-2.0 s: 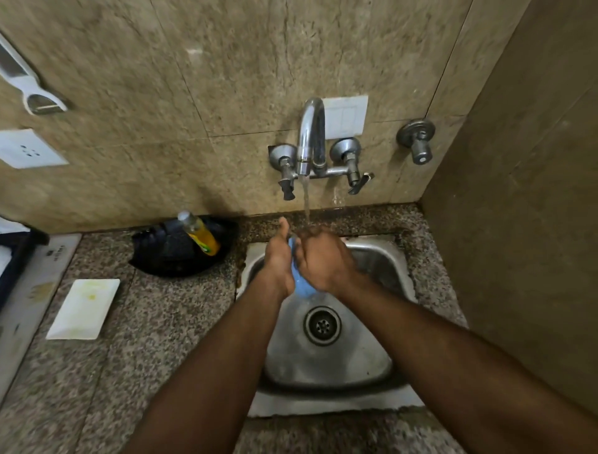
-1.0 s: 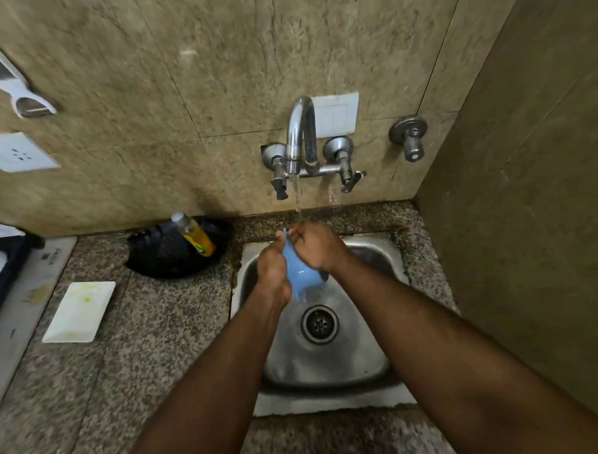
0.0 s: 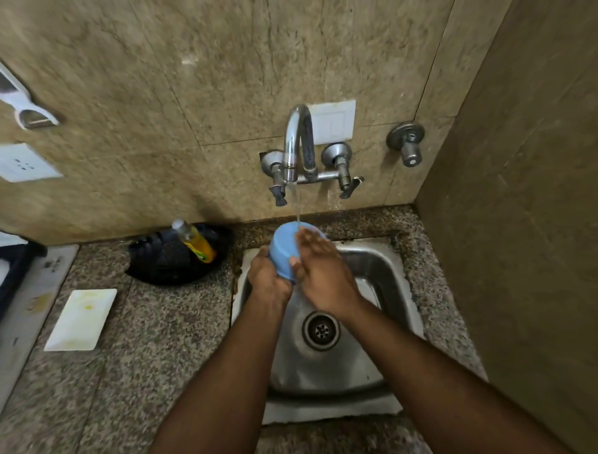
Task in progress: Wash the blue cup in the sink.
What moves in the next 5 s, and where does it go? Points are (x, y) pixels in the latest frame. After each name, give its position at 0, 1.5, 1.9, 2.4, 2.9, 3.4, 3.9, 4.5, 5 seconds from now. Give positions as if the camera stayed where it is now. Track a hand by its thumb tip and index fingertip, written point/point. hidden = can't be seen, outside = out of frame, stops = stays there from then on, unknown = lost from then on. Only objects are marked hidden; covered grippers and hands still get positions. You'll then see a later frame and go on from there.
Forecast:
blue plastic cup: (293, 249) (308, 239) (309, 239) (302, 265) (306, 276) (300, 266) (302, 265) (293, 272) (283, 293)
left hand: (267, 247)/(284, 243) (287, 242)/(292, 230) (290, 244)/(292, 227) (274, 263)/(287, 263) (274, 264)/(303, 286) (277, 267)/(283, 264) (271, 267)/(283, 261) (253, 286)/(248, 311) (256, 317)/(241, 321)
right hand: (292, 258)/(301, 227) (349, 205)/(348, 191) (329, 226)/(340, 207) (325, 275)/(318, 253) (319, 286)/(317, 244) (309, 295)/(304, 243) (293, 291)/(315, 225) (281, 285)/(310, 232) (272, 308)/(301, 259)

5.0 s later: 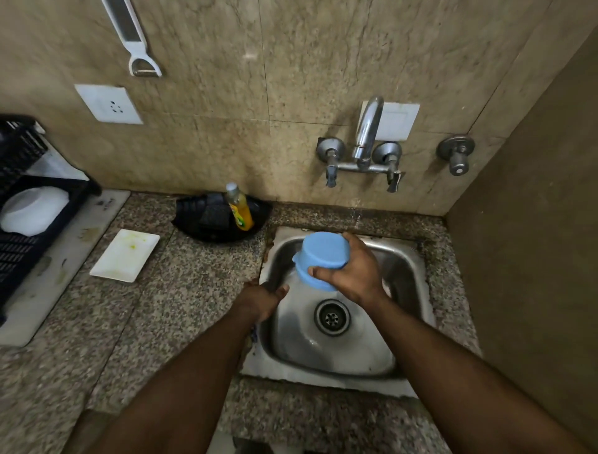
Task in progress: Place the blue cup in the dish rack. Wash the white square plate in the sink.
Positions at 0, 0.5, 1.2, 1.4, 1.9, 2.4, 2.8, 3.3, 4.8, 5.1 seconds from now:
blue plastic cup: (323, 259) (301, 273) (49, 249) outside outside outside outside outside hidden hidden
white square plate: (125, 255) (125, 255) (125, 255) (125, 255) (125, 255) (125, 255) (125, 255) (122, 260) (340, 228) (338, 228)
left hand: (286, 283)/(267, 286) (269, 304)/(259, 309) (43, 290)/(20, 281) (27, 305)/(4, 293) outside outside outside (85, 276)/(81, 281) (314, 216)/(323, 224) (313, 216)/(321, 222)
right hand: (311, 271)/(340, 236) (295, 266)/(313, 269) (36, 257)/(77, 231) outside/(16, 218) outside outside outside (111, 250)/(127, 235) (403, 160)/(401, 178) (413, 168)/(399, 192)

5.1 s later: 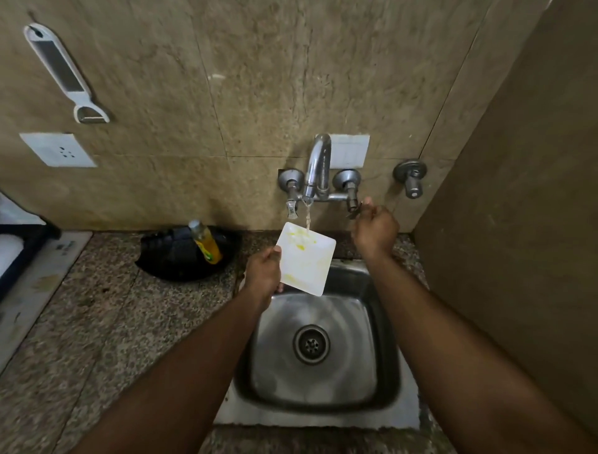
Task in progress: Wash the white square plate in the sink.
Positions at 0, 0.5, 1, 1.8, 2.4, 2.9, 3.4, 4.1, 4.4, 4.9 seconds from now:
white square plate: (304, 258) (291, 264) (289, 265) (301, 277) (292, 273) (288, 268) (294, 263) (311, 268) (306, 269) (316, 275)
left hand: (277, 249)/(286, 255) (267, 257)/(270, 262) (264, 261)/(265, 262) (275, 264)/(280, 268) (272, 255)/(278, 259) (264, 247)/(276, 258) (272, 245)/(283, 255) (294, 261)/(276, 249) (319, 282)/(305, 257) (304, 274)/(291, 251)
right hand: (368, 198)/(359, 219) (305, 268)/(306, 259) (300, 263)/(298, 256) (292, 243)/(305, 263) (295, 269)/(310, 248) (285, 271)/(300, 252) (296, 260)/(309, 240) (326, 259)/(322, 252) (327, 267)/(327, 254) (335, 268)/(338, 259)

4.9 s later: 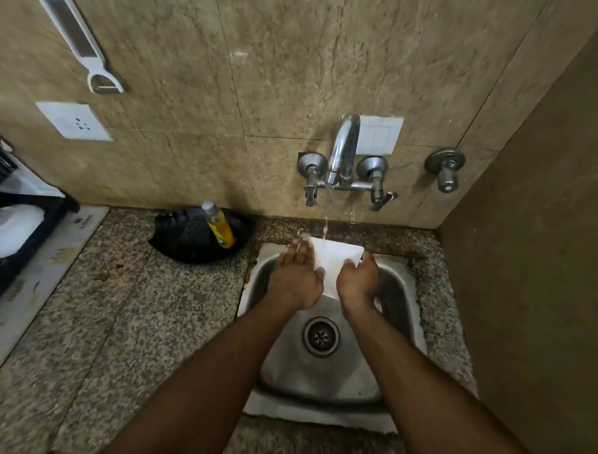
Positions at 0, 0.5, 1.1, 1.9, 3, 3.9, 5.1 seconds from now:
white square plate: (330, 266) (341, 256) (349, 252) (332, 260) (308, 251) (331, 241) (318, 237)
left hand: (320, 266)/(307, 241) (310, 256)/(305, 230) (324, 265)/(330, 253) (299, 242)/(313, 251) (279, 234)/(292, 250) (337, 271)/(319, 249) (305, 229)/(318, 247)
right hand: (353, 262)/(356, 253) (366, 253)/(372, 248) (374, 242)/(384, 238) (303, 275)/(306, 248) (305, 272)/(319, 252) (348, 248)/(347, 241) (334, 243)/(333, 230)

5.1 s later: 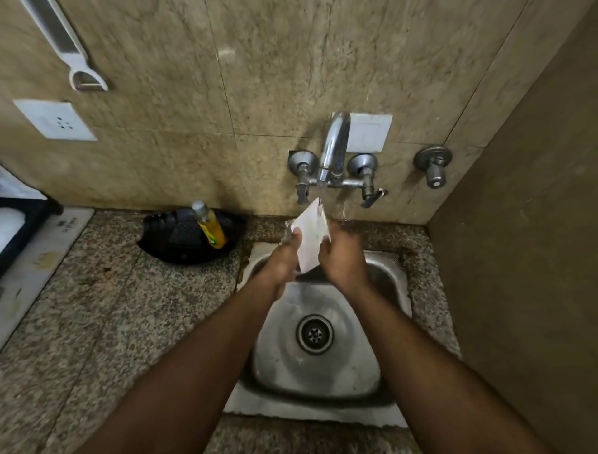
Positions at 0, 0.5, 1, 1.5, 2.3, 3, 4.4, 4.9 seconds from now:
white square plate: (310, 235) (318, 244) (314, 252) (307, 266) (316, 253) (308, 251) (327, 237) (304, 248)
left hand: (298, 227)/(311, 244) (295, 229)/(312, 240) (296, 247)/(308, 245) (290, 252)/(306, 252) (316, 248)/(310, 226) (306, 219)/(316, 242) (314, 236)/(318, 236) (290, 223)/(317, 260)
right hand: (327, 240)/(326, 227) (304, 271)/(308, 238) (306, 247)/(311, 228) (315, 237)/(327, 237) (323, 233)/(315, 239) (309, 246)/(307, 231) (336, 242)/(341, 236) (310, 268)/(305, 231)

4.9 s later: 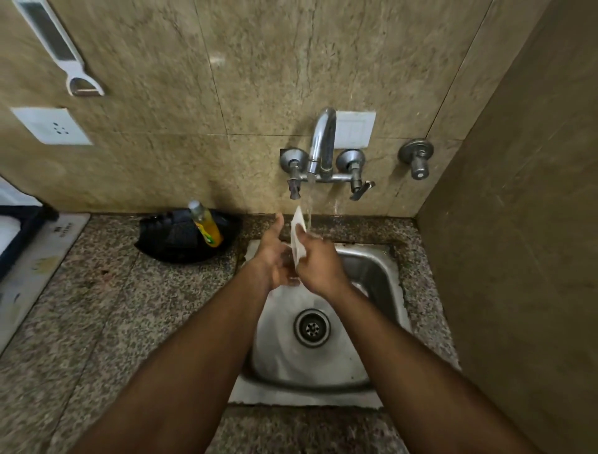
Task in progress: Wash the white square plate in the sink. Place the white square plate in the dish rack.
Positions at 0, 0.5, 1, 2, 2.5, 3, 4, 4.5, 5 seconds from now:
white square plate: (298, 240) (306, 243) (301, 253) (305, 224) (305, 186) (305, 181) (304, 237) (236, 268) (77, 294)
left hand: (284, 217)/(310, 252) (284, 234)/(294, 238) (285, 237)/(289, 238) (278, 225)/(281, 215) (277, 188)/(275, 180) (277, 184)/(274, 173) (278, 238)/(279, 229) (215, 257)/(220, 246) (41, 275)/(46, 280)
right hand: (304, 258)/(298, 223) (315, 264)/(300, 250) (353, 189)/(360, 192) (333, 210)/(336, 212) (344, 166)/(344, 164) (346, 161)/(344, 161) (332, 216)/(333, 216) (248, 245)/(242, 233) (65, 257)/(85, 255)

